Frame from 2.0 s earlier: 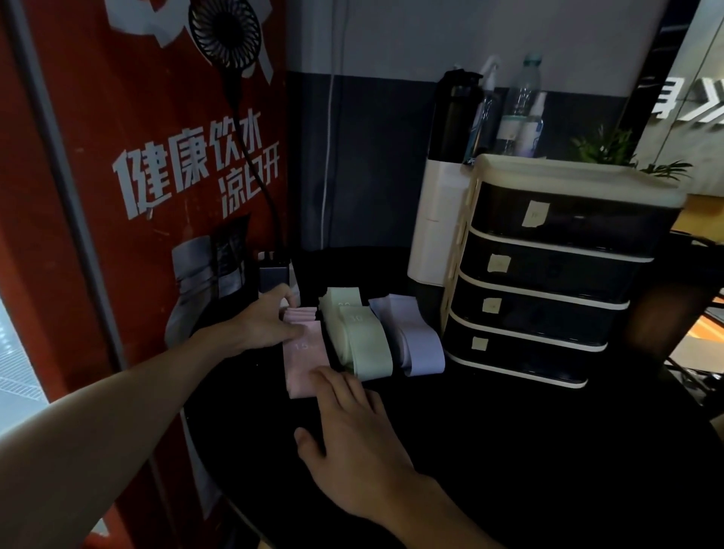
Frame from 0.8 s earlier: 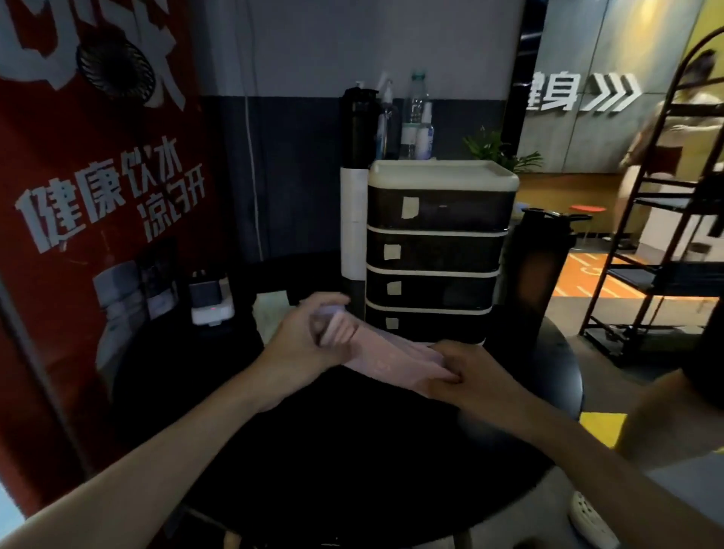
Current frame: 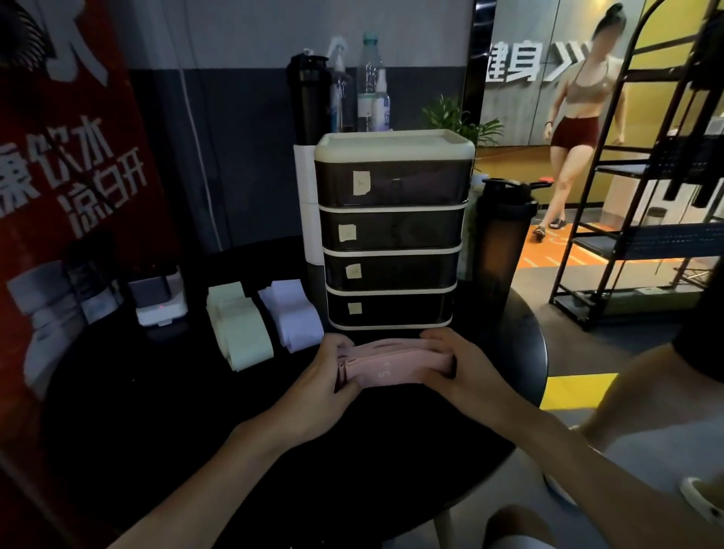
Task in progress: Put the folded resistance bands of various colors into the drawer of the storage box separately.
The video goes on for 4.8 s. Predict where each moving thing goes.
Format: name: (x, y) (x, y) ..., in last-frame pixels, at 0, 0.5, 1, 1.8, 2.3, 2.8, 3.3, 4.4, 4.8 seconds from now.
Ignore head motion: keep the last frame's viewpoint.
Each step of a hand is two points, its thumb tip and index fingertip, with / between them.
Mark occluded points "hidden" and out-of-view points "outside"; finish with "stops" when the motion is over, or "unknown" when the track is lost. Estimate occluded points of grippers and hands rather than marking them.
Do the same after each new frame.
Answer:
folded pink resistance bands: (394, 362) (389, 366) stops
left hand: (362, 375)/(357, 351) (358, 378)/(350, 349) (351, 380)/(359, 347) (347, 360)/(344, 330) (347, 366)/(355, 366) (347, 357)/(359, 350) (347, 241)/(317, 213) (345, 246)/(335, 216) (344, 244)/(332, 218)
right hand: (418, 372)/(418, 334) (420, 379)/(415, 339) (417, 378)/(416, 347) (423, 362)/(420, 350) (418, 363)/(409, 351) (423, 345)/(414, 337) (446, 238)/(465, 211) (440, 254)/(459, 202) (446, 249)/(475, 199)

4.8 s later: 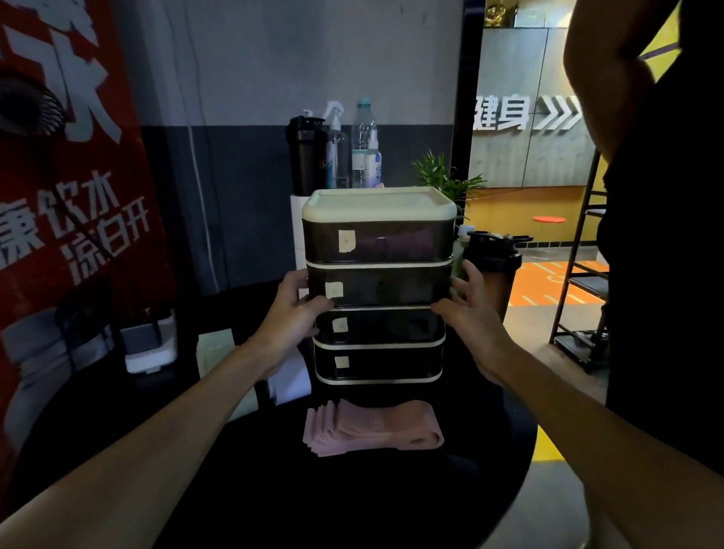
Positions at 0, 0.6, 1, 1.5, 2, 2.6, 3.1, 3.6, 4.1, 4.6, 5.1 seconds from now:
folded pink resistance bands: (373, 428) (373, 428) (373, 428) (378, 430) (378, 431) (376, 430) (365, 440) (364, 439) (360, 428) (381, 259) (386, 282)
smoky translucent drawer with label: (379, 286) (381, 301) (386, 315) stops
left hand: (330, 298)/(320, 272) (322, 319)/(309, 287) (325, 330)/(306, 293) (328, 393)/(327, 398) (357, 421)/(331, 429) (348, 432)/(349, 393) (335, 449)/(334, 412) (327, 446)/(326, 413) (314, 434)/(320, 407) (334, 270)/(332, 235) (350, 292)/(348, 273)
right hand: (430, 303)/(458, 255) (435, 327)/(453, 272) (446, 343)/(464, 285) (428, 395)/(431, 383) (413, 430)/(407, 426) (404, 431)/(396, 399) (392, 446)/(394, 409) (399, 445)/(397, 421) (403, 431)/(398, 406) (427, 264)/(426, 243) (418, 283)/(423, 275)

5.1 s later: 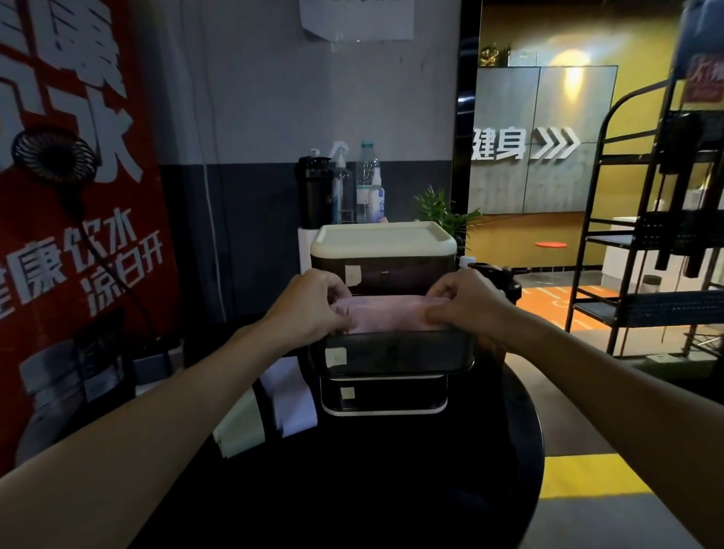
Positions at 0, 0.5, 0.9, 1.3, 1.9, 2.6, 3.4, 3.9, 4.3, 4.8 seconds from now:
smoky translucent drawer with label: (393, 352) (393, 352) (393, 352) (390, 352) (388, 329) (384, 319) stops
left hand: (356, 325)/(353, 306) (361, 330)/(357, 314) (376, 328)/(365, 248) (369, 336)/(366, 245) (370, 315)/(352, 240) (362, 309)/(351, 243) (229, 388)/(238, 368) (246, 375)/(251, 366) (294, 368)/(287, 347) (298, 380)/(282, 370)
right hand: (421, 316)/(425, 307) (416, 316)/(420, 300) (412, 338)/(424, 248) (413, 335)/(421, 244) (405, 308)/(427, 232) (403, 301)/(425, 239) (289, 415)/(293, 371) (278, 430)/(289, 382) (277, 430)/(288, 391) (276, 426)/(288, 388)

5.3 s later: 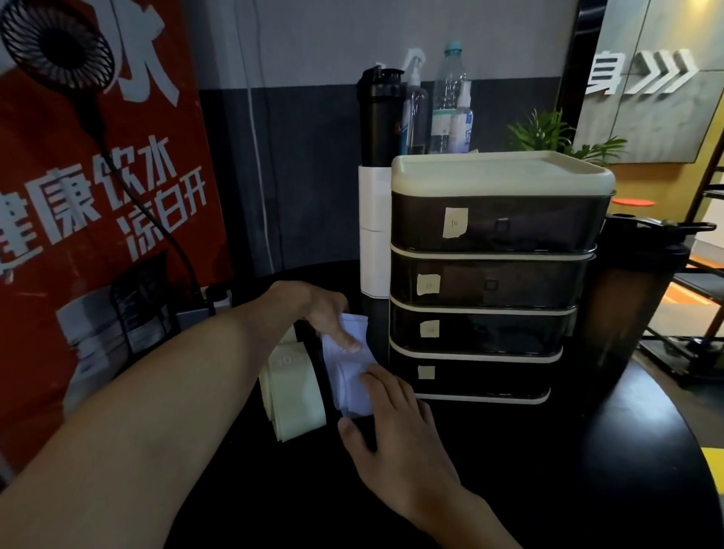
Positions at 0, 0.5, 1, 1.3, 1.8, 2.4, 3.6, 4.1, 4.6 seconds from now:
folded purple resistance bands: (352, 366) (352, 363) (357, 342) (361, 374) (487, 478) (486, 503) (478, 497) (475, 493) (482, 483)
left hand: (362, 349)/(340, 337) (360, 352)/(354, 327) (368, 339)/(368, 302) (358, 361)/(351, 313) (461, 505)/(435, 410) outside/(448, 414) (441, 538)/(442, 461) (438, 532)/(438, 469) (445, 468)/(424, 427)
right hand: (341, 413)/(355, 366) (340, 413)/(353, 370) (356, 390)/(382, 350) (380, 409)/(413, 353) (525, 515)/(521, 467) (524, 532)/(501, 472) outside/(530, 426) (518, 546)/(522, 457) (534, 489)/(535, 437)

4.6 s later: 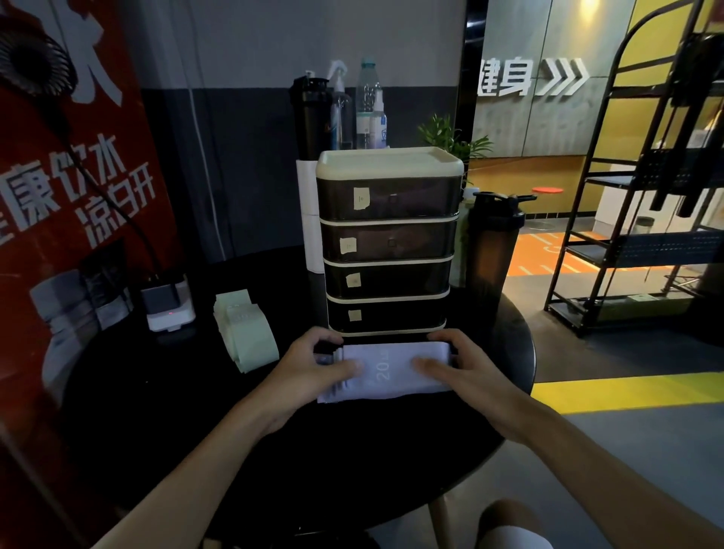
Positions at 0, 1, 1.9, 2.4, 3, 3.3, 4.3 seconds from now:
folded purple resistance bands: (387, 371) (399, 385) (405, 385) (405, 385) (405, 385) (405, 385) (393, 385)
smoky translucent drawer with label: (388, 281) (388, 281) (388, 281) (389, 279) (394, 291) (399, 303) (402, 312)
left hand: (361, 362)/(348, 342) (376, 370)/(378, 354) (364, 304)/(357, 289) (361, 293)/(342, 258) (363, 305)/(334, 260) (363, 318)/(329, 268) (365, 358)/(357, 346)
right hand: (414, 363)/(420, 338) (419, 392)/(413, 360) (415, 331)/(420, 299) (422, 286)/(447, 250) (429, 300)/(463, 254) (436, 314)/(473, 262) (408, 373)/(409, 355)

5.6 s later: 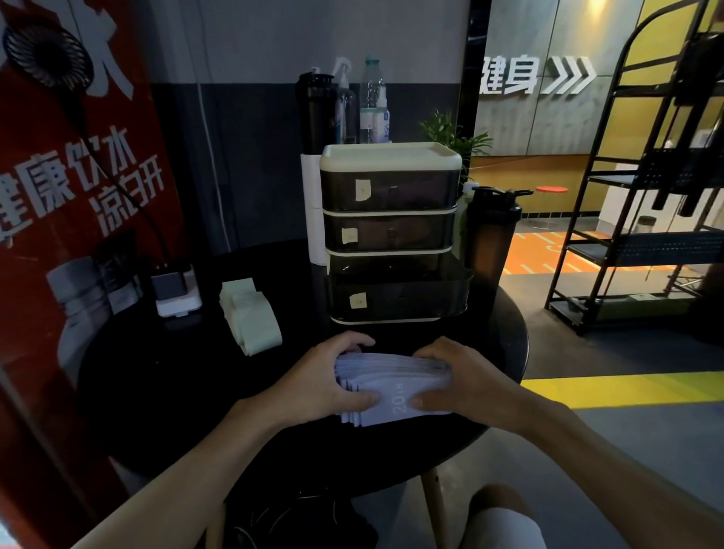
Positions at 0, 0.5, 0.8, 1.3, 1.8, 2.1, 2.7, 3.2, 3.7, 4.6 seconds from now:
folded purple resistance bands: (393, 387) (386, 381) (389, 379) (387, 380) (389, 381) (385, 382) (391, 305) (397, 259) (397, 276) (389, 275)
left hand: (381, 397)/(377, 340) (370, 392)/(367, 338) (365, 397)/(364, 354) (362, 403)/(357, 351) (358, 396)/(354, 346) (358, 396)/(354, 359) (361, 322)/(359, 285) (377, 269)/(374, 248) (374, 290)/(370, 274) (353, 305)/(323, 233)
right hand: (409, 398)/(410, 356) (402, 397)/(405, 355) (413, 399)/(419, 350) (405, 389)/(411, 358) (408, 394)/(415, 357) (409, 398)/(411, 355) (426, 316)/(430, 274) (421, 266)/(427, 249) (414, 280)/(418, 260) (435, 295)/(449, 228)

